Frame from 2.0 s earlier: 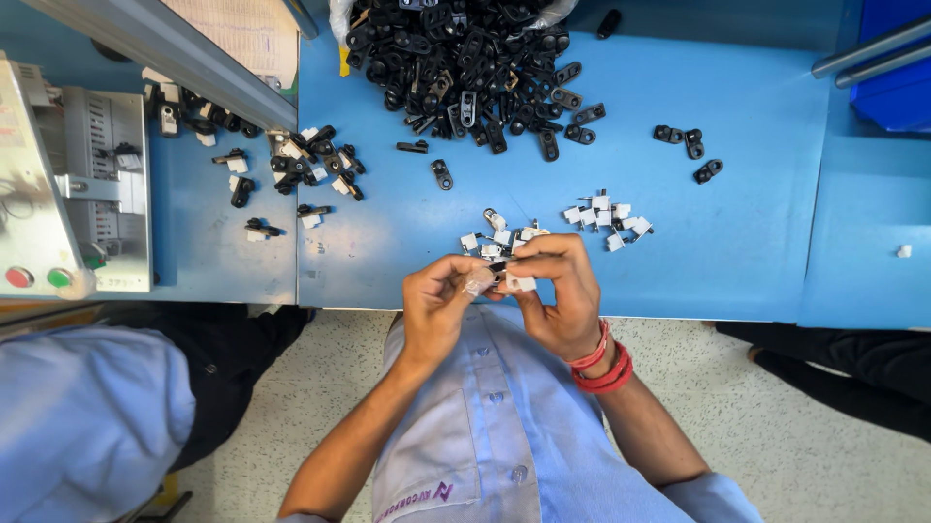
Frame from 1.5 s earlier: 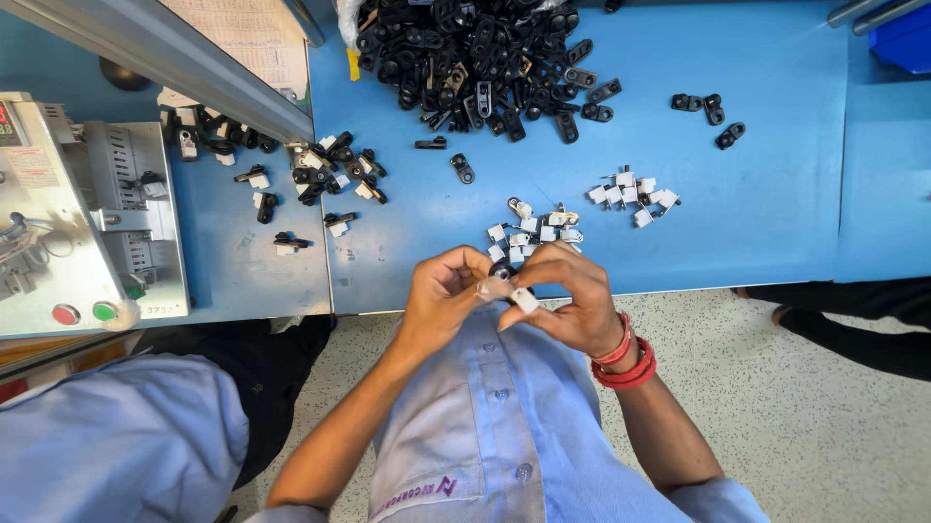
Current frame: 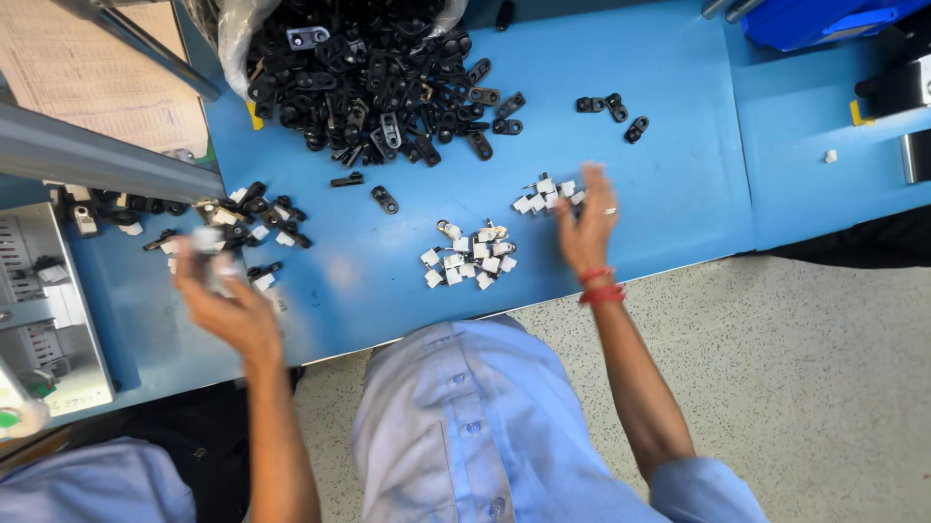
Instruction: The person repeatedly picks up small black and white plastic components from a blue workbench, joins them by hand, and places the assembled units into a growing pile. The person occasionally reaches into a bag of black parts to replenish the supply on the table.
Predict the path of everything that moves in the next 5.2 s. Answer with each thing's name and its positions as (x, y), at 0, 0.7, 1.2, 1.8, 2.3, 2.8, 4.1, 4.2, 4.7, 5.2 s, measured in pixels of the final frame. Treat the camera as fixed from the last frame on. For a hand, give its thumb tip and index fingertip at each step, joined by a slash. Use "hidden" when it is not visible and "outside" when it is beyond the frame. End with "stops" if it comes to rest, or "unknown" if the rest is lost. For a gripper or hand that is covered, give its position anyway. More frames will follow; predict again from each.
black oblong plastic part: (384, 199) (392, 195) (389, 221) (367, 211) (386, 217) (376, 235) (529, 288) (520, 286) (462, 273) (451, 265)
black oblong plastic part: (636, 129) (636, 129) (522, 115) hidden hidden hidden hidden hidden hidden hidden
left hand: (230, 265)/(199, 244) (402, 203)/(376, 193) (378, 231)/(371, 209) (359, 202)/(357, 187) (378, 211)/(380, 197) (366, 236)/(359, 217) (457, 275)/(445, 258) (445, 258)/(437, 251) (452, 286)/(455, 271) (435, 272)/(442, 268)
right hand: (552, 196)/(583, 161) (573, 174)/(579, 160) (516, 111)/(516, 91) (440, 121)/(436, 95) (439, 186)/(446, 153) (424, 223)/(459, 210) (554, 293)/(543, 273) (521, 267)/(519, 236) (464, 303)/(480, 266) (450, 287)/(477, 255)

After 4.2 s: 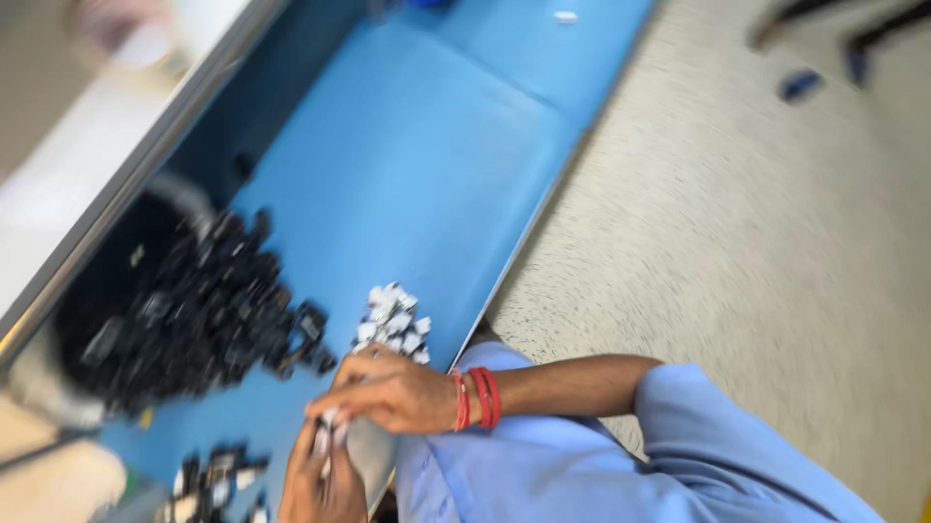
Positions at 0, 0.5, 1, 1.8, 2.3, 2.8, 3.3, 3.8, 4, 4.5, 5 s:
black oblong plastic part: (371, 415) (312, 460) (303, 460) (284, 464) (311, 478) (282, 484) (277, 484) (277, 489) (280, 490) (277, 502) hidden
small white plastic component: hidden (317, 466) (315, 457) (304, 449) (333, 472) (309, 488) (303, 492) (305, 495) (304, 492) (288, 489) hidden
left hand: (335, 429)/(320, 434) (329, 467)/(326, 452) (304, 476)/(308, 466) (289, 492)/(299, 467) (291, 484)/(313, 470) (306, 495)/(289, 472) (285, 492)/(287, 474) (286, 507)/(272, 481) (293, 513)/(273, 485) (288, 513)/(267, 494) (245, 494)/(233, 481)
right hand: (348, 414)/(314, 406) (328, 487)/(303, 460) (312, 485)/(300, 450) (283, 503)/(281, 457) (334, 508)/(302, 486) outside/(281, 491) outside/(274, 495) outside/(278, 492) outside/(280, 489) (315, 496)/(266, 470) (333, 390)/(317, 391)

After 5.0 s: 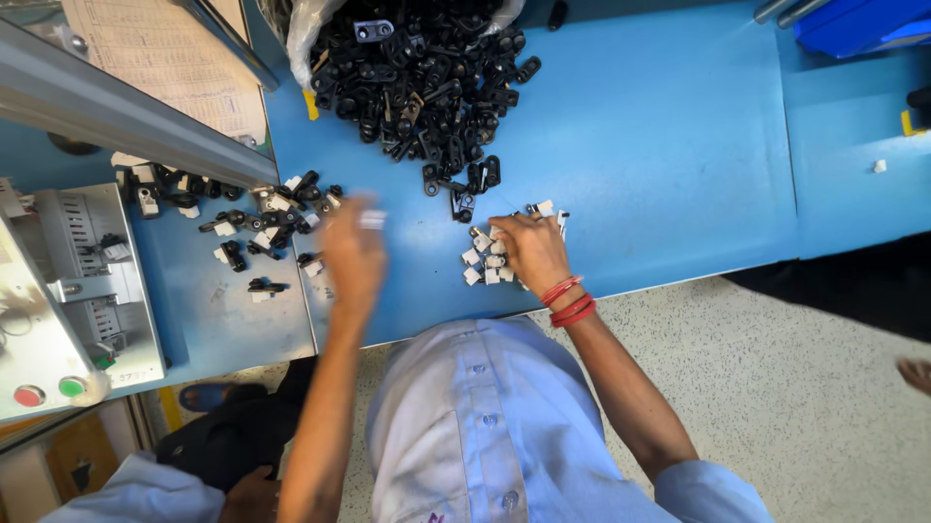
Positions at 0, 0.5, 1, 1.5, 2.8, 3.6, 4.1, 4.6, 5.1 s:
black oblong plastic part: hidden (435, 239) (455, 268) (437, 333) (479, 274) (452, 281) (480, 260) (448, 265) (418, 277)
small white plastic component: hidden (482, 247) (458, 254) (449, 319) (495, 277) (466, 274) (501, 262) (473, 271) (431, 302)
left hand: (368, 227)/(369, 210) (429, 243)/(426, 218) (443, 278)/(437, 247) (422, 316)/(439, 306) (454, 290)/(463, 277) (450, 257)/(451, 262) (451, 277)/(463, 267) (428, 290)/(438, 273) (403, 279)/(412, 268)
right hand: (501, 237)/(492, 224) (482, 242)/(477, 237) (464, 255)/(464, 241) (453, 317)/(447, 301) (479, 299)/(498, 269) (454, 290)/(472, 225) (478, 276)/(486, 249) (446, 280)/(475, 264) (416, 327)/(427, 287)

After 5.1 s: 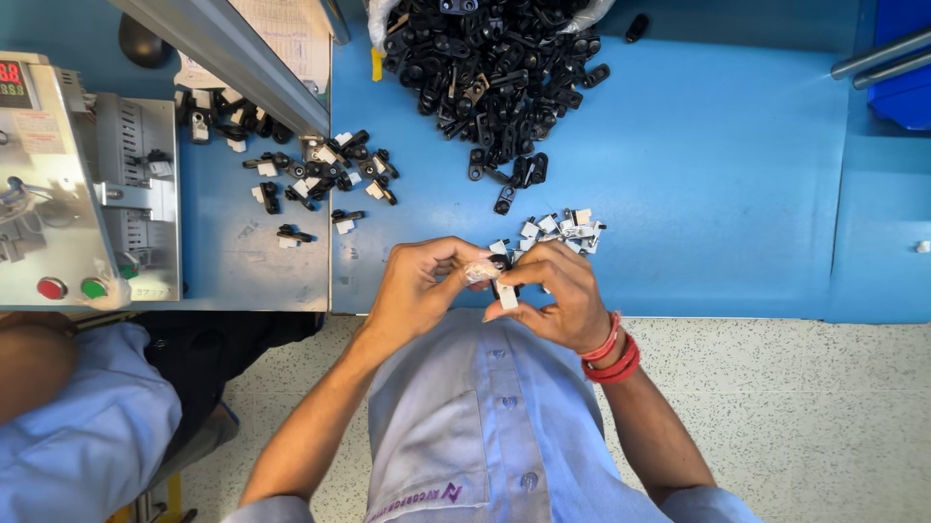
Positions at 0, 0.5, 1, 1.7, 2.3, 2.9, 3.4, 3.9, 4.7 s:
black oblong plastic part: (498, 267) (523, 258) (537, 251) (403, 213) hidden hidden hidden hidden hidden
small white plastic component: (506, 295) (530, 282) (545, 273) (414, 214) hidden hidden hidden hidden hidden
black oblong plastic part: (505, 199) (505, 199) (505, 199) (505, 199) (505, 199) (541, 256) (551, 260) (533, 293) (578, 284)
small white plastic component: hidden hidden hidden hidden hidden (550, 266) (571, 262) (578, 289) (580, 293)
left hand: (480, 266)/(490, 256) (502, 269)/(514, 245) (508, 268)/(518, 243) (399, 242)/(399, 210) (489, 229)/(510, 207) (527, 262)/(532, 237) (534, 270)/(531, 248) (524, 272)/(538, 275) (553, 301)/(557, 265)
right hand: (488, 316)/(508, 279) (510, 309)/(534, 264) (519, 296)/(552, 257) (507, 302)/(502, 265) (528, 242)/(531, 232) (546, 288)/(548, 270) (564, 268)/(571, 246) (582, 291)/(578, 271) (581, 314)/(582, 273)

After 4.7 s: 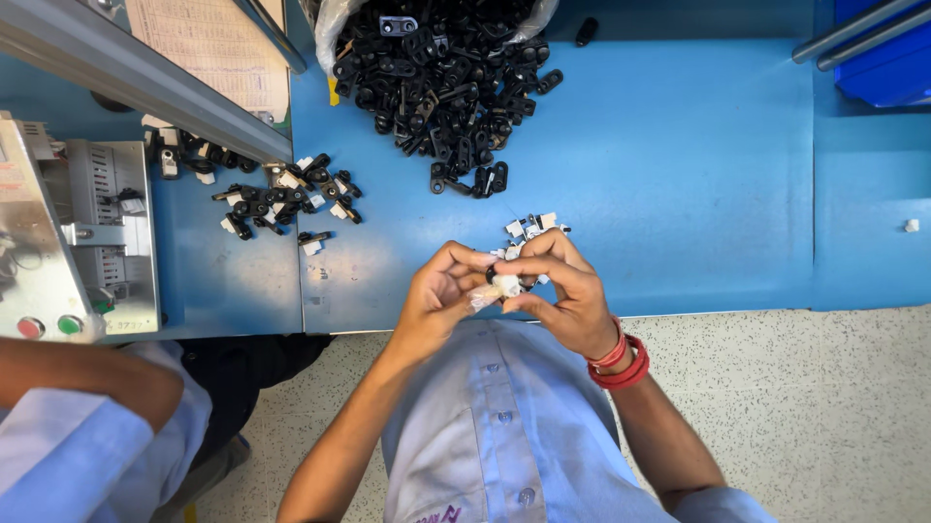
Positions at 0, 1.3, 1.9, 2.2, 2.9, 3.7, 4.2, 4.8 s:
black oblong plastic part: (495, 275) (451, 264) (443, 261) (447, 254) (492, 283) (479, 264) (438, 251) hidden
small white plastic component: (508, 285) (481, 272) (476, 268) (480, 272) (502, 306) (493, 287) (460, 256) hidden
left hand: (488, 295)/(488, 259) (455, 274)/(465, 270) (435, 250)/(438, 251) (440, 259)/(448, 258) (481, 285)/(487, 276) (471, 289)/(476, 262) (431, 272)/(439, 244) (333, 190)/(317, 170)
right hand: (505, 305)/(501, 263) (462, 277)/(476, 253) (453, 278)/(482, 262) (449, 277)/(477, 256) (482, 329)/(503, 292) (476, 315)/(494, 270) (447, 274)/(447, 227) (545, 265)/(555, 253)

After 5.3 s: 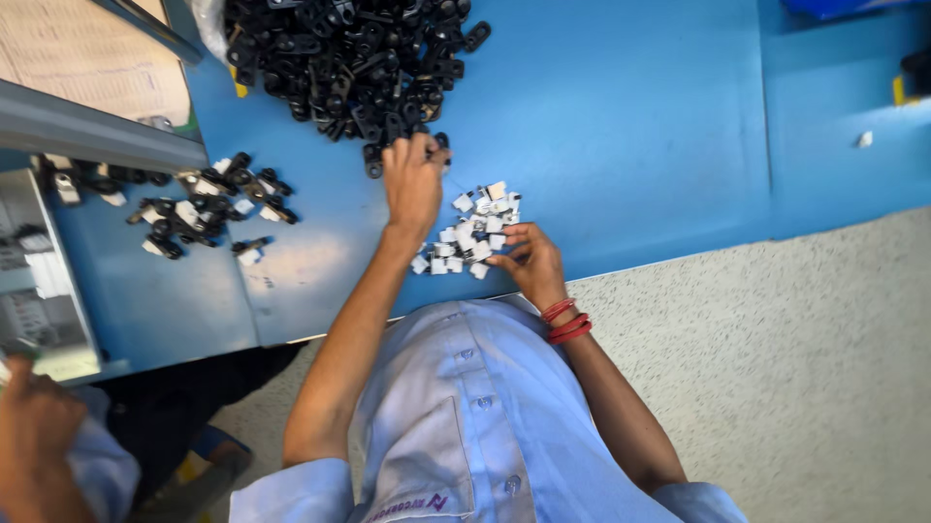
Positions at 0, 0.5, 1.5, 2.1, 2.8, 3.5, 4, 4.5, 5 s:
black oblong plastic part: (426, 150) (380, 269) (442, 320) (434, 346) (375, 309) (374, 301) (369, 298) (383, 318) (408, 301)
small white plastic component: hidden (483, 255) (453, 304) (423, 345) (393, 311) (388, 306) (391, 310) (398, 340) (422, 326)
left hand: (446, 165)/(450, 144) (385, 284)/(371, 268) (424, 317)/(426, 294) (423, 353)/(407, 340) (375, 320)/(378, 313) (368, 301)/(375, 296) (362, 307)/(369, 296) (375, 299)/(385, 308) (407, 328)/(410, 289)
right hand: (492, 260)/(508, 233) (481, 261)/(481, 250) (458, 310)/(465, 298) (446, 339)/(454, 355) (364, 330)/(378, 304) (369, 314)/(378, 295) (367, 333)/(386, 300) (369, 380)/(386, 327) (399, 360)/(420, 309)

